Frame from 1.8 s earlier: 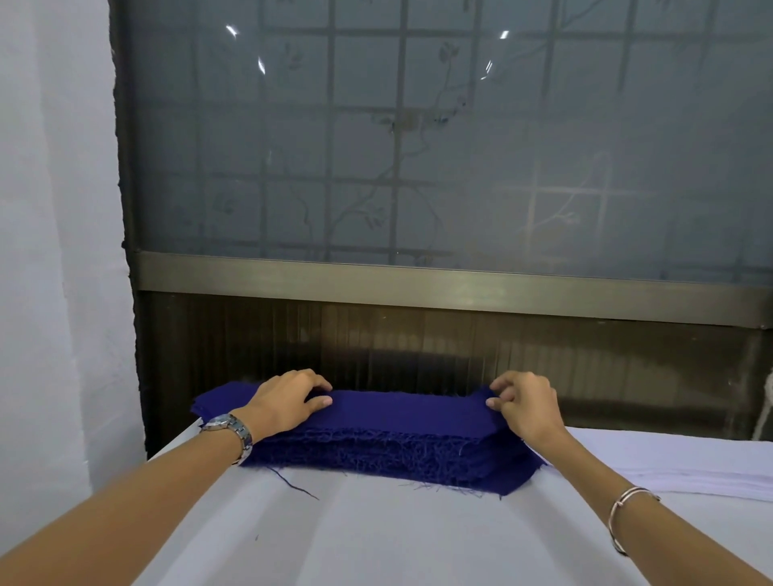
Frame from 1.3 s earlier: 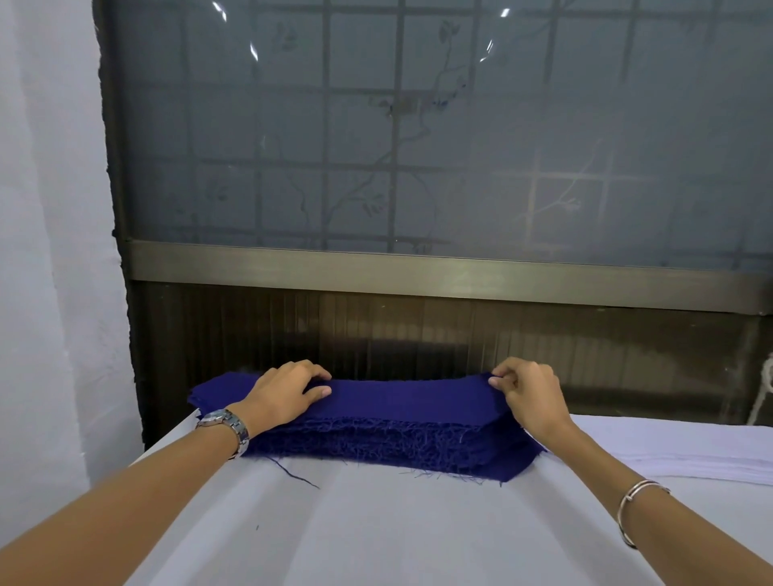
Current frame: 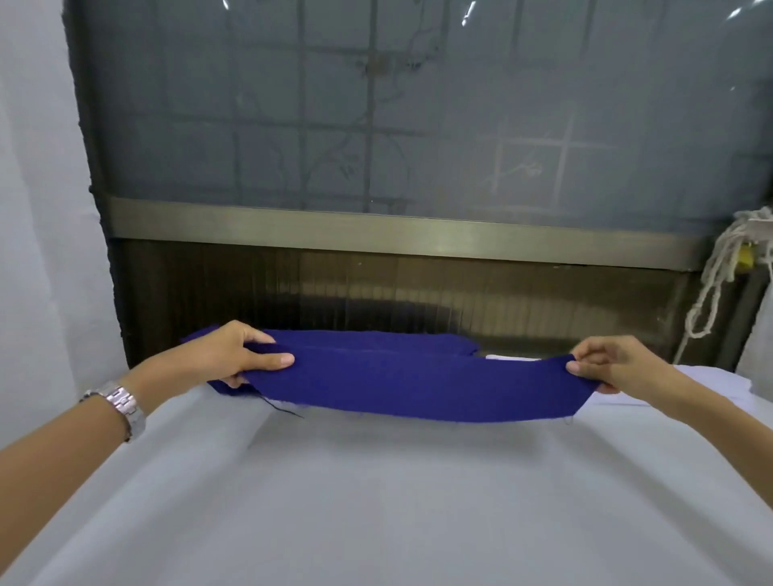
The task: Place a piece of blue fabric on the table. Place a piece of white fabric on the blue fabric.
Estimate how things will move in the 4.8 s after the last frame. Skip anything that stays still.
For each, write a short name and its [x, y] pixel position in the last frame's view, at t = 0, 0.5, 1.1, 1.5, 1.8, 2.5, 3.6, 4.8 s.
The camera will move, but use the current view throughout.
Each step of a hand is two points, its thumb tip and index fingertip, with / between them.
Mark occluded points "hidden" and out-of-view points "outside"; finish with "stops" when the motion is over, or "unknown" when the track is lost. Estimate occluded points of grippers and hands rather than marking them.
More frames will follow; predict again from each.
blue fabric piece: [413, 384] [441, 472] [432, 473] [432, 483] stops
white fabric piece: [640, 372] [640, 372] [640, 372] [640, 372] [640, 372] [610, 371] [606, 369] [453, 418]
left hand: [291, 357]/[289, 360] [298, 442]/[258, 442] [288, 441]/[246, 429] [409, 361]/[393, 360] [501, 340]/[497, 340] [512, 355]/[511, 363] [518, 364]/[517, 357] [312, 396]/[300, 415]
right hand: [565, 364]/[571, 366] [597, 445]/[603, 452] [592, 452]/[595, 449] [633, 382]/[634, 388] [710, 373]/[709, 394] [733, 373]/[734, 383] [741, 375]/[737, 370] [611, 413]/[635, 430]

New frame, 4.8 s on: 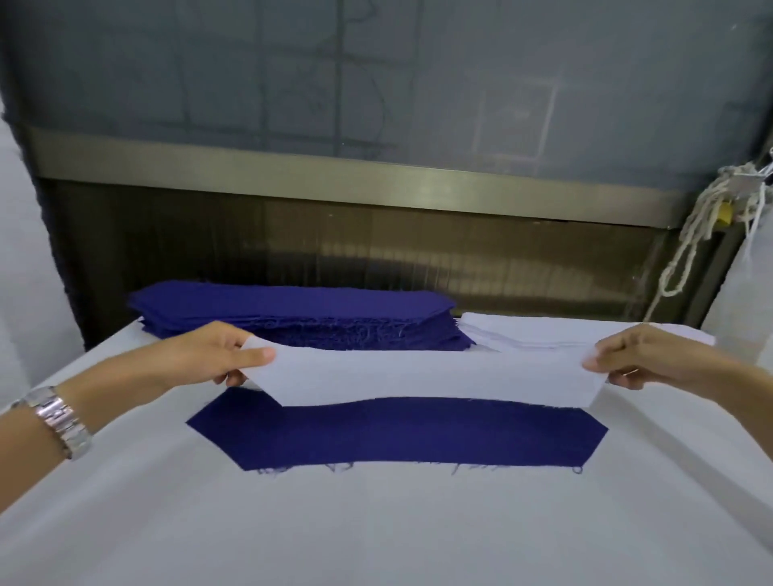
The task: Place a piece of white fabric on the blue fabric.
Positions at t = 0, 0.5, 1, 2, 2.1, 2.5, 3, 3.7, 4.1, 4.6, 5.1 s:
white fabric piece: [425, 375] [409, 426] [412, 428] [406, 429] [406, 429] [409, 444] stops
white fabric piece: [580, 331] [580, 331] [580, 331] [580, 331] [580, 331] [580, 331] [580, 331] [580, 331] [590, 327] [589, 319] [597, 320]
left hand: [276, 354]/[264, 374] [263, 399]/[226, 415] [262, 405]/[211, 395] [254, 399]/[209, 406] [250, 398]/[207, 405] [309, 364]/[283, 378] [490, 307]/[489, 306] [501, 313]/[493, 315] [498, 319]/[490, 316] [495, 325]/[494, 308] [503, 307]/[495, 305]
right hand: [582, 368]/[604, 384] [576, 416]/[591, 428] [574, 414]/[585, 424] [568, 413]/[577, 400] [568, 413]/[578, 406] [580, 392]/[585, 401] [661, 334]/[661, 344] [703, 331]/[701, 341] [702, 334]/[696, 338] [710, 328]/[706, 324] [724, 327]/[719, 325]

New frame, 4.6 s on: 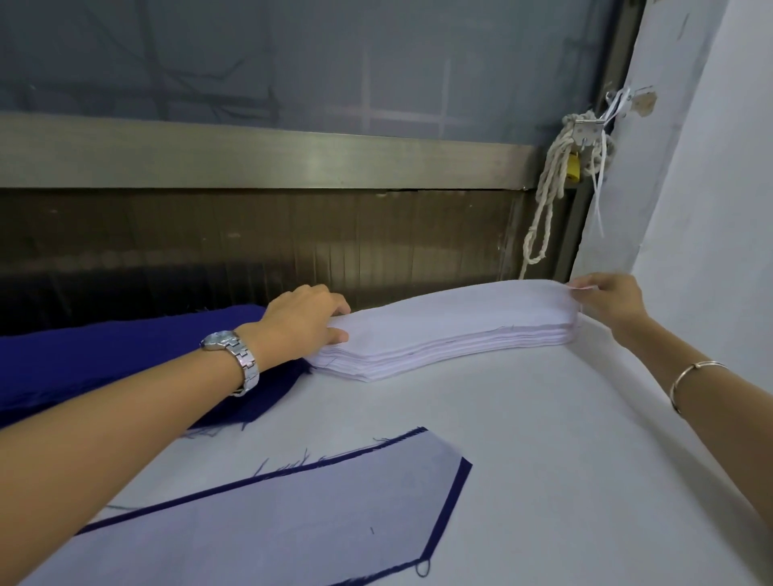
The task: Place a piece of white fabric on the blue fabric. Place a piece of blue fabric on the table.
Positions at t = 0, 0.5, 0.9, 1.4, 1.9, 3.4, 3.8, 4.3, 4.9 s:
white fabric piece: [449, 311] [457, 311] [404, 295] [219, 416] [106, 580] [164, 561] [173, 551] stops
left hand: [347, 332]/[347, 309] [349, 310]/[340, 308] [259, 269]/[262, 293] outside outside outside outside outside outside
right hand: [575, 293]/[571, 288] [587, 290]/[582, 288] [560, 280]/[560, 282] [466, 344]/[478, 365] [422, 436]/[460, 449] [424, 455]/[448, 446] [462, 418]/[472, 426] [326, 352]/[336, 353] [238, 311]/[258, 320]

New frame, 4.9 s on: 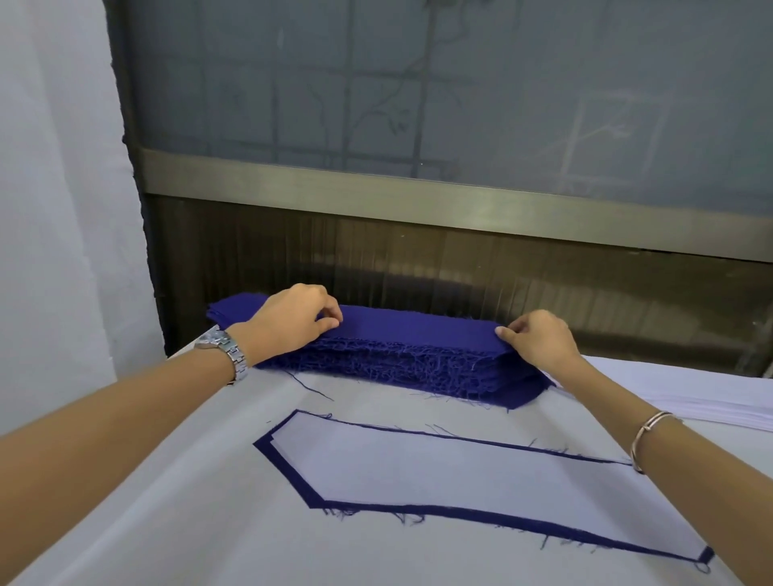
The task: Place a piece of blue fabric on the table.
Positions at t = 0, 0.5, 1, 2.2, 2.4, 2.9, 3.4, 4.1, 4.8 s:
blue fabric piece: [368, 324] [371, 325] [373, 326] [377, 323] [380, 319] [383, 317] [413, 311] [489, 472] [479, 481]
left hand: [335, 317]/[341, 314] [341, 313]/[339, 315] [340, 314]/[342, 289] [268, 301]/[271, 277] [277, 306]/[297, 269] [260, 299]/[266, 297] [256, 271]/[257, 276] [303, 416]/[271, 443] [301, 432]/[258, 449]
right hand: [498, 325]/[506, 336] [498, 328]/[510, 311] [506, 315]/[509, 313] [510, 330]/[514, 330] [512, 341]/[519, 343] [523, 339]/[531, 339] [602, 313]/[600, 308] [708, 490]/[718, 496] [693, 487]/[700, 498]

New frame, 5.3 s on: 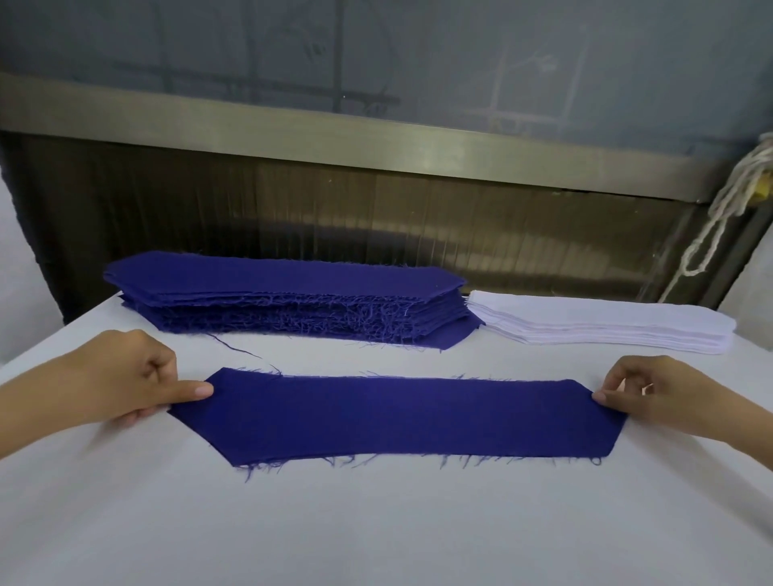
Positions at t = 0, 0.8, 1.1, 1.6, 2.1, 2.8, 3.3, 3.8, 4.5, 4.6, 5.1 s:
blue fabric piece: [401, 416] [403, 415] [414, 417] [415, 412] [418, 416] [599, 343] [728, 365] [713, 370] [555, 359] stops
left hand: [213, 388]/[155, 403] [234, 403]/[213, 378] [234, 402]/[235, 362] [241, 398]/[250, 376] [240, 401]/[240, 406] [383, 335]/[373, 349] [509, 349]/[492, 365] [507, 358]/[482, 370] [481, 352]/[450, 373] [461, 333]/[435, 346] [250, 253]/[245, 227]
right hand: [592, 398]/[608, 402] [575, 404]/[584, 400] [581, 410]/[572, 389] [600, 407]/[601, 401] [589, 402]/[592, 409] [704, 326]/[704, 332] outside outside outside [751, 353]/outside [496, 277]/[489, 285]

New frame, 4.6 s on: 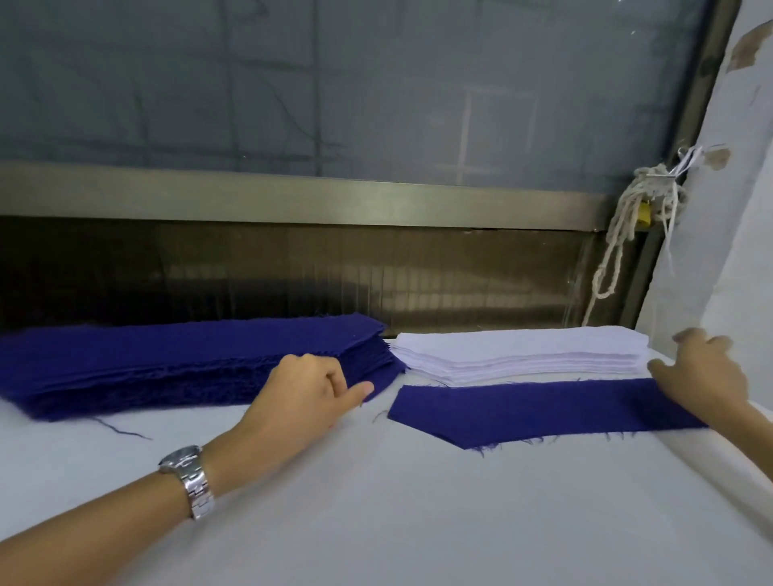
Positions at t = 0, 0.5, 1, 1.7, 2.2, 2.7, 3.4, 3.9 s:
blue fabric piece: [193, 342] [193, 342] [193, 342] [212, 341] stops
left hand: [371, 385]/[342, 403] [138, 323]/[133, 294] [62, 333]/[62, 317] [67, 340]/[72, 325] [67, 340]/[76, 327] [66, 341]/[85, 310] [69, 341]/[57, 343] [64, 342]/[53, 345]
right hand: [657, 369]/[687, 351] [415, 319]/[408, 327] [353, 318]/[364, 329] [354, 319]/[363, 302] [360, 314]/[360, 303] [366, 307]/[365, 303] [360, 318]/[360, 302] [361, 317]/[362, 301]

